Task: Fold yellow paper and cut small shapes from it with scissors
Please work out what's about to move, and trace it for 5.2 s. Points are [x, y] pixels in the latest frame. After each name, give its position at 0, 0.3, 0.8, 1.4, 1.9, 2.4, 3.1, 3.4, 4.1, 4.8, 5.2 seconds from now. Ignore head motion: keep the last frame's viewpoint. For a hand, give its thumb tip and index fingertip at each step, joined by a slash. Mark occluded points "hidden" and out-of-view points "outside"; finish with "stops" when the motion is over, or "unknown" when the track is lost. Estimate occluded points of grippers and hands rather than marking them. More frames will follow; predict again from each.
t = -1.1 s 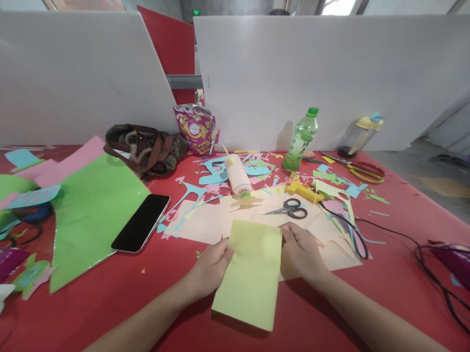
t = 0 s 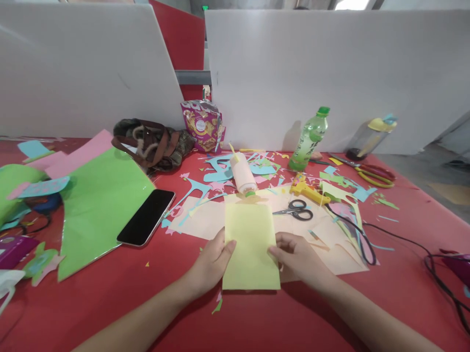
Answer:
yellow paper sheet: [250, 245] [253, 252] [253, 253] [253, 270] [254, 275] [254, 280] [248, 281] [253, 226] [254, 254] [263, 275] [262, 277]
left hand: [238, 238]/[243, 226] [243, 244]/[247, 231] [241, 243]/[247, 230] [238, 240]/[247, 241] [243, 245]/[252, 253] [245, 247]/[253, 256] [243, 243]/[247, 253] [220, 223]/[236, 234] [244, 249]/[253, 246] [255, 268]/[267, 263] [252, 269]/[264, 264]
right hand: [266, 249]/[267, 253] [266, 251]/[263, 244] [270, 238]/[274, 255] [268, 242]/[272, 250] [271, 235]/[270, 249] [279, 227]/[284, 246] [275, 244]/[265, 240] [270, 238]/[270, 252] [270, 235]/[280, 252] [277, 229]/[283, 239] [281, 228]/[289, 245]

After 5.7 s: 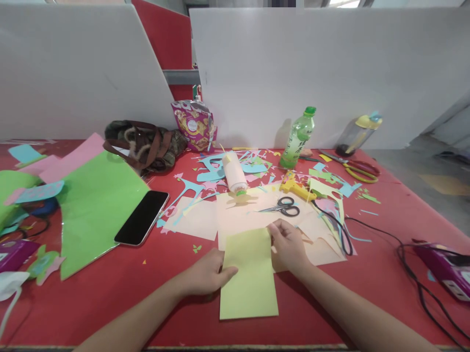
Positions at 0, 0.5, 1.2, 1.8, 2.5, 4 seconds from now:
yellow paper sheet: [249, 274] [252, 272] [254, 296] [234, 260] [240, 249] [256, 280]
left hand: [241, 271]/[253, 267] [231, 247]/[232, 231] [244, 255]/[239, 268] [214, 226]/[217, 235] [215, 223]/[223, 234] [242, 240]/[240, 243]
right hand: [269, 225]/[270, 233] [260, 235]/[260, 245] [251, 258]/[249, 269] [264, 238]/[262, 247] [276, 222]/[275, 231] [252, 234]/[250, 225]

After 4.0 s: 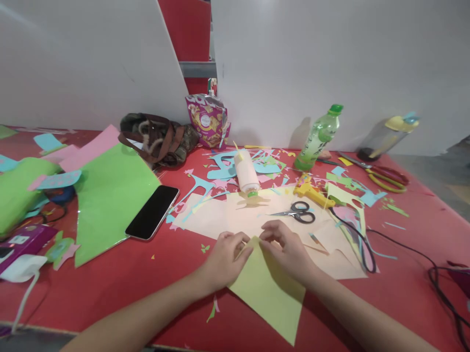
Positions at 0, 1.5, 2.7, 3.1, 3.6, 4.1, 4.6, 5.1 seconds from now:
yellow paper sheet: [267, 291] [259, 287] [245, 266] [244, 264] [241, 264] [249, 270] [248, 277] [245, 265]
black smartphone: [153, 211] [153, 211] [157, 209] [170, 201] stops
left hand: [253, 246]/[250, 249] [240, 240]/[237, 253] [173, 203]/[158, 177] [184, 198]/[158, 166] [203, 201]/[203, 188] [239, 241]/[245, 245] [243, 246]/[246, 251] [235, 238]/[239, 243]
right hand: [264, 241]/[262, 230] [263, 251]/[249, 228] [266, 241]/[254, 220] [267, 242]/[254, 220] [263, 238]/[255, 219] [259, 242]/[254, 244] [262, 245]/[257, 243] [274, 236]/[273, 234]

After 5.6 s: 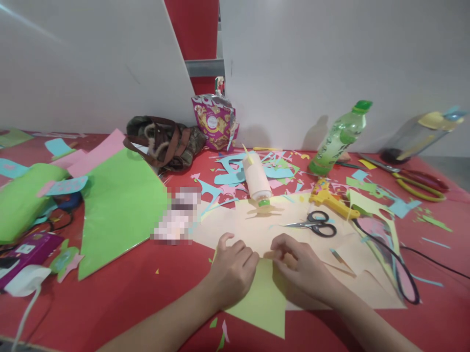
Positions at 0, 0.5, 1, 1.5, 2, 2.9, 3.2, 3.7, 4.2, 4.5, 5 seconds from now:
yellow paper sheet: [258, 294] [260, 290] [263, 302] [268, 291] [269, 256] [265, 312] [261, 315] [260, 308] [250, 268] [250, 273] [260, 280]
left hand: [248, 259]/[252, 267] [247, 256]/[250, 261] [254, 264]/[258, 270] [250, 256]/[253, 261] [224, 225]/[229, 228] [252, 261]/[255, 268] [252, 264]/[254, 271] [250, 258]/[250, 267] [228, 234]/[233, 242] [232, 238]/[236, 246] [236, 242]/[237, 250]
right hand: [281, 260]/[274, 254] [291, 257]/[284, 246] [269, 262]/[262, 259] [276, 255]/[268, 260] [294, 238]/[287, 239] [270, 265]/[259, 262] [272, 271]/[262, 270] [282, 266]/[280, 265] [296, 249]/[295, 247] [284, 243]/[281, 236] [277, 253]/[269, 246]

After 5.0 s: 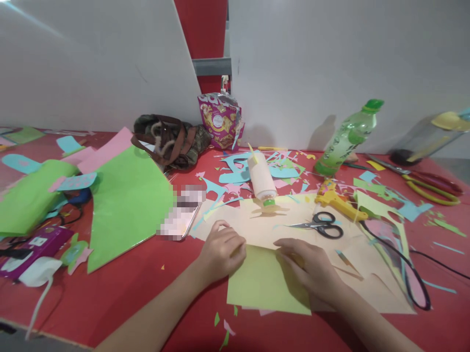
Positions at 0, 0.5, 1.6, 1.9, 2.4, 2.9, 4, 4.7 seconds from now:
yellow paper sheet: [266, 280] [267, 271] [274, 314] [268, 288] [259, 260] [267, 254] [266, 249] [269, 286]
left hand: [241, 241]/[243, 249] [245, 239]/[248, 237] [257, 264]/[256, 274] [247, 248]/[251, 255] [235, 231]/[237, 237] [226, 222]/[228, 229] [235, 226]/[222, 239] [235, 242]/[232, 240]
right hand: [283, 254]/[274, 246] [289, 244]/[281, 238] [284, 267]/[266, 246] [295, 253]/[280, 234] [301, 235]/[297, 219] [298, 238]/[293, 226] [303, 236]/[300, 223] [295, 248]/[291, 225]

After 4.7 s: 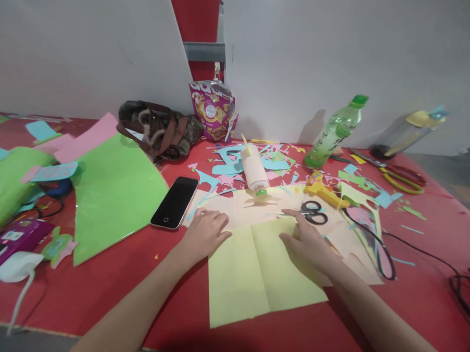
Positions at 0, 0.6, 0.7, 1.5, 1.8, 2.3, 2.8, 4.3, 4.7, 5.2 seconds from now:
yellow paper sheet: [261, 268] [260, 268] [260, 268] [260, 270] [262, 264] [259, 255] [257, 249] [260, 246] [266, 243] [278, 270]
left hand: [229, 229]/[226, 229] [247, 247]/[249, 227] [248, 245]/[249, 225] [249, 244]/[249, 226] [249, 249]/[251, 229] [255, 269]/[248, 221] [253, 260]/[245, 217] unknown
right hand: [285, 233]/[282, 213] [288, 222]/[286, 212] [287, 223]/[285, 214] [285, 227]/[283, 221] [292, 224]/[290, 215] [292, 225]/[289, 216] [293, 224]/[291, 214] [303, 255]/[287, 232] [312, 249]/[300, 243] [309, 283]/[325, 276]

